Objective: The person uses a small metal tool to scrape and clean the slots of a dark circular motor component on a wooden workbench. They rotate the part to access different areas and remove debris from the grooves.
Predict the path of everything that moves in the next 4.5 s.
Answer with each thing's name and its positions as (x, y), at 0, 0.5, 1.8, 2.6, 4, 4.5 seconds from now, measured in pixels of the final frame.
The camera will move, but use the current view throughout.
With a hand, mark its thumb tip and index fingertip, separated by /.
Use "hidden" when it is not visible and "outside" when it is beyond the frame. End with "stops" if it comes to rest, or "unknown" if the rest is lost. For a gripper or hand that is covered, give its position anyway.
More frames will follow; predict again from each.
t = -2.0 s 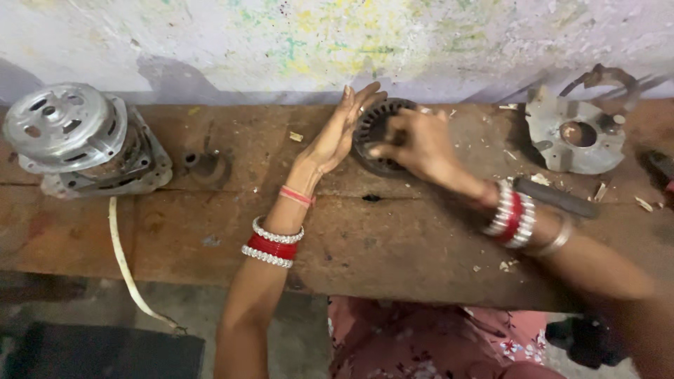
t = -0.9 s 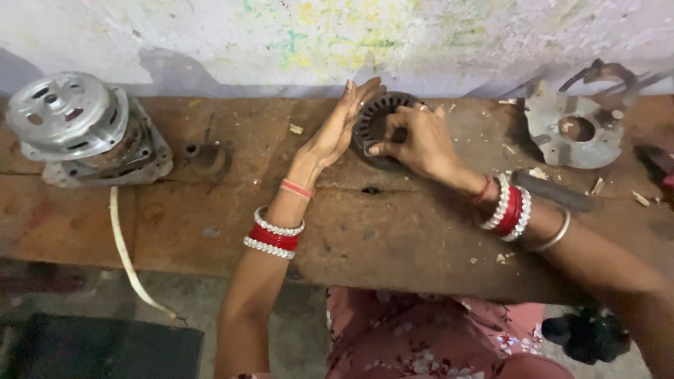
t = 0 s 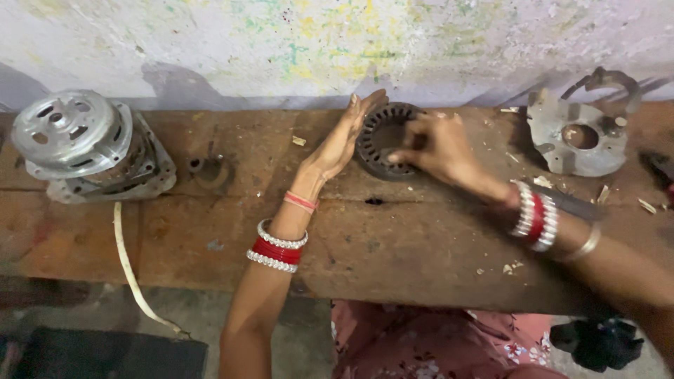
left hand: (352, 100)/(381, 94) (351, 100)/(382, 94) (349, 97)/(381, 92) (344, 95)/(381, 90) (325, 87)/(360, 81) (324, 88)/(360, 84)
right hand: (395, 161)/(413, 150) (385, 162)/(403, 149) (398, 174)/(418, 163) (359, 146)/(376, 134) (358, 134)/(373, 126) (355, 133)/(370, 123)

